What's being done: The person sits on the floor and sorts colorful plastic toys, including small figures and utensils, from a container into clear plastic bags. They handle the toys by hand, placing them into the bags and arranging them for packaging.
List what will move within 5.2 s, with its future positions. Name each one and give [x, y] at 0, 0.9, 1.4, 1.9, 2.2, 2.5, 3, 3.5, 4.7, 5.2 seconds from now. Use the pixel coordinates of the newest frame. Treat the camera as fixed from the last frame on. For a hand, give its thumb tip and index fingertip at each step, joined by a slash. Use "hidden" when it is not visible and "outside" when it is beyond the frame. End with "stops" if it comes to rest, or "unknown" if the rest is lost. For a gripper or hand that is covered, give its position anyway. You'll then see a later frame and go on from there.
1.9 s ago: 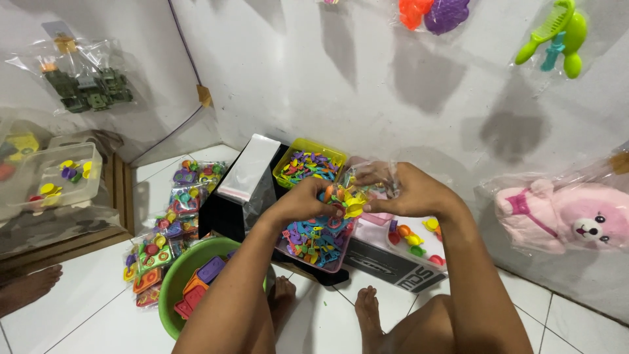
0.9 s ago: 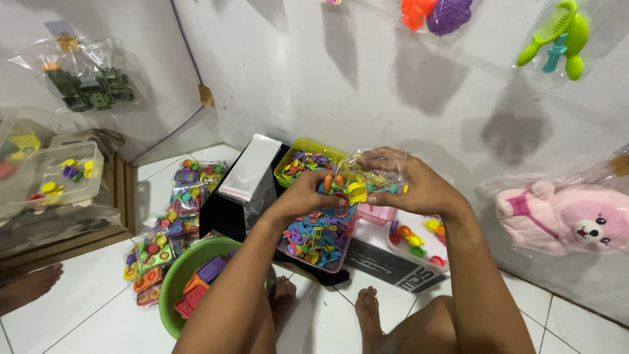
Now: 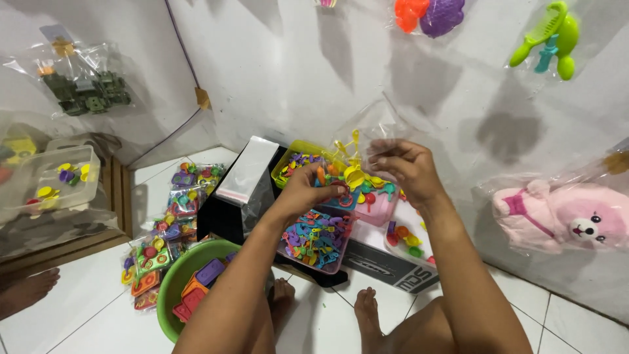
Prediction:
clear plastic bag of toy kitchenware: [354, 167] [353, 167] [352, 169] [354, 167] [354, 167] [352, 170] [345, 164] [350, 164] [369, 162] [365, 172]
left hand: [347, 197]/[341, 185] [350, 200]/[342, 182] [349, 198]/[345, 188] [351, 196]/[347, 177] [346, 177]/[345, 172] [331, 166]/[338, 169] [337, 170]/[338, 174] [311, 144]/[334, 157] [334, 173]/[322, 175] [327, 177]/[311, 174]
right hand: [380, 163]/[379, 146] [361, 158]/[361, 152] [362, 163]/[360, 159] [366, 159]/[365, 152] [368, 160]/[365, 152] [367, 162]/[363, 153] [342, 167]/[349, 159] [352, 156]/[361, 141] [433, 125]/[430, 119] [437, 143]/[446, 130]

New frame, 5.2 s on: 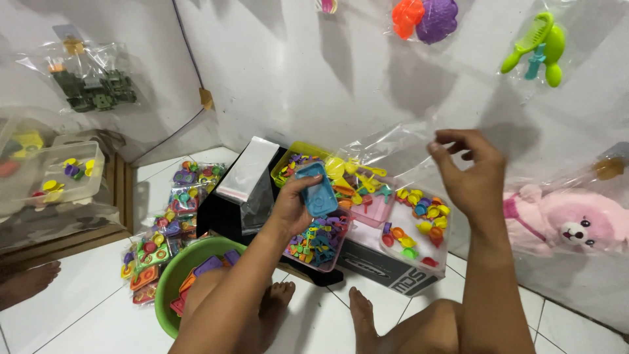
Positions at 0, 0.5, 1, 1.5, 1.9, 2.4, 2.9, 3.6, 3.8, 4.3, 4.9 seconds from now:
clear plastic bag of toy kitchenware: [358, 174] [334, 184] [317, 187] [321, 187] [323, 187] [323, 188] [325, 185] [319, 181] stops
left hand: [321, 178]/[305, 175] [301, 189]/[290, 183] [284, 185]/[279, 171] [294, 185]/[290, 170] [295, 184]/[292, 173] [296, 185]/[295, 174] [296, 180]/[295, 167] [292, 172]/[288, 170] [291, 171]/[290, 172] [292, 171]/[291, 168] [301, 185]/[294, 164]
right hand: [429, 147]/[437, 135] [384, 168]/[382, 157] [371, 191]/[365, 179] [365, 201]/[356, 185] [360, 202]/[349, 186] [362, 206]/[349, 187] [365, 204]/[353, 183] [362, 209]/[344, 185] [366, 205]/[347, 179] [364, 212]/[345, 193] [361, 212]/[349, 196]

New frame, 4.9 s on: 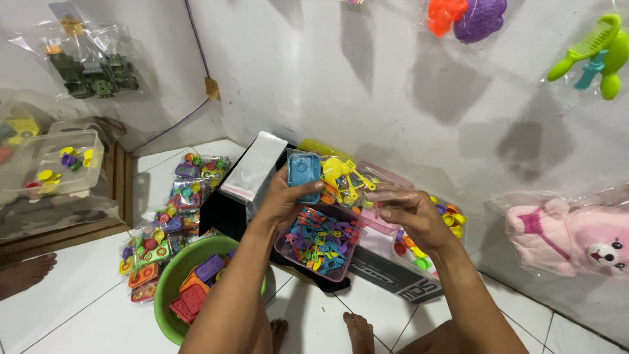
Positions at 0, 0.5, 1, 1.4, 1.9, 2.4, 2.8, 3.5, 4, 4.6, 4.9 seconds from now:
clear plastic bag of toy kitchenware: [342, 182] [343, 182] [345, 181] [344, 187] [348, 188] [349, 186] [348, 188] [349, 195] stops
left hand: [322, 188]/[314, 164] [325, 182]/[312, 169] [330, 183]/[314, 172] [328, 188]/[314, 177] [330, 190]/[316, 179] [330, 191]/[319, 179] [328, 192]/[318, 180] [324, 180]/[323, 180] stops
right hand: [385, 219]/[372, 201] [371, 226]/[361, 205] [371, 224]/[363, 200] [387, 223]/[376, 207] [383, 219]/[370, 202] [381, 221]/[365, 193] [387, 221]/[368, 200] [380, 227]/[367, 211] [381, 227]/[366, 202] [378, 231]/[371, 216] [377, 230]/[361, 205]

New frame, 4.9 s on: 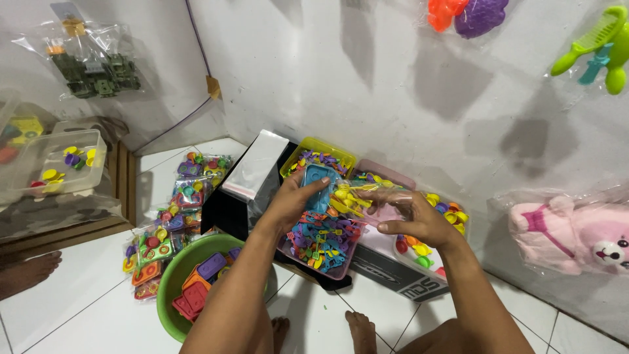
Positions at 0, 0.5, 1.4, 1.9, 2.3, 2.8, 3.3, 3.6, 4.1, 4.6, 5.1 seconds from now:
right hand: [377, 228]/[362, 203] [384, 225]/[365, 203] [373, 221]/[368, 176] [373, 219]/[366, 181] [368, 207]/[371, 191] [369, 199]/[374, 189] [371, 194]/[377, 184] [378, 193]/[379, 184] [373, 189]/[378, 181] stops

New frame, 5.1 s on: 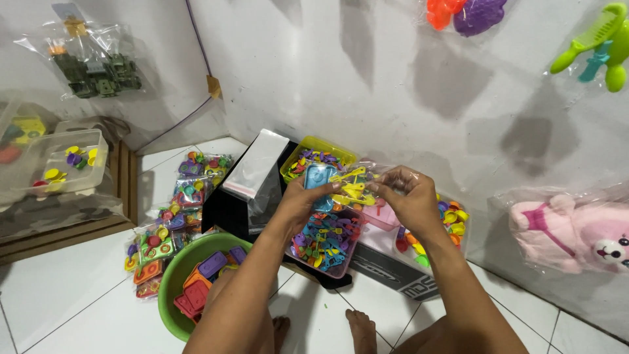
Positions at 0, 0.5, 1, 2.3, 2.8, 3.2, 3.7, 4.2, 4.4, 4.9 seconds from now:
clear plastic bag of toy kitchenware: [353, 187] [352, 185] [349, 184] [346, 183] [349, 180] [340, 176] [339, 174] stops
left hand: [340, 186]/[330, 183] [338, 185]/[328, 184] [337, 182]/[328, 180] [328, 173]/[326, 178] [323, 169]/[331, 178] [318, 170]/[327, 174] [334, 177]/[327, 171] [339, 181]/[327, 170] stops
right hand: [371, 189]/[377, 182] [380, 184]/[379, 174] [362, 206]/[368, 193] [358, 192]/[358, 185] [363, 178]/[365, 175] [354, 172]/[351, 169] [353, 172]/[354, 162] [353, 170]/[353, 151] [351, 168]/[351, 150] [346, 155]/[347, 156]

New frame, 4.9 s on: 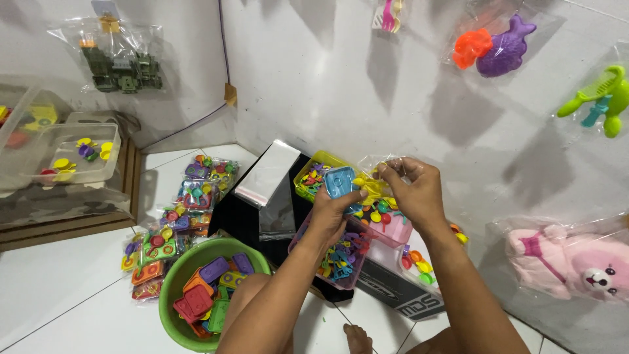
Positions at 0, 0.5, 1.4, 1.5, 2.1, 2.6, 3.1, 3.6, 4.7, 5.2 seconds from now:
clear plastic bag of toy kitchenware: [367, 183] [366, 184] [368, 179] [367, 178] [367, 183] [364, 183] [359, 169] [357, 172] [381, 195] [380, 206]
left hand: [367, 196]/[351, 183] [368, 193]/[354, 182] [354, 181]/[352, 177] [353, 182]/[352, 177] [355, 183]/[349, 180] [349, 177]/[347, 177] [331, 172]/[336, 175] [327, 172]/[340, 169] [351, 182]/[359, 185] [375, 206]/[387, 222]
right hand: [378, 169]/[379, 170] [376, 172]/[378, 167] [393, 171]/[387, 159] [392, 166]/[390, 154] [380, 163]/[380, 157] [377, 163]/[376, 159] [377, 181]/[404, 147] [375, 171]/[380, 168] [404, 163]/[407, 166] [397, 213]/[409, 158]

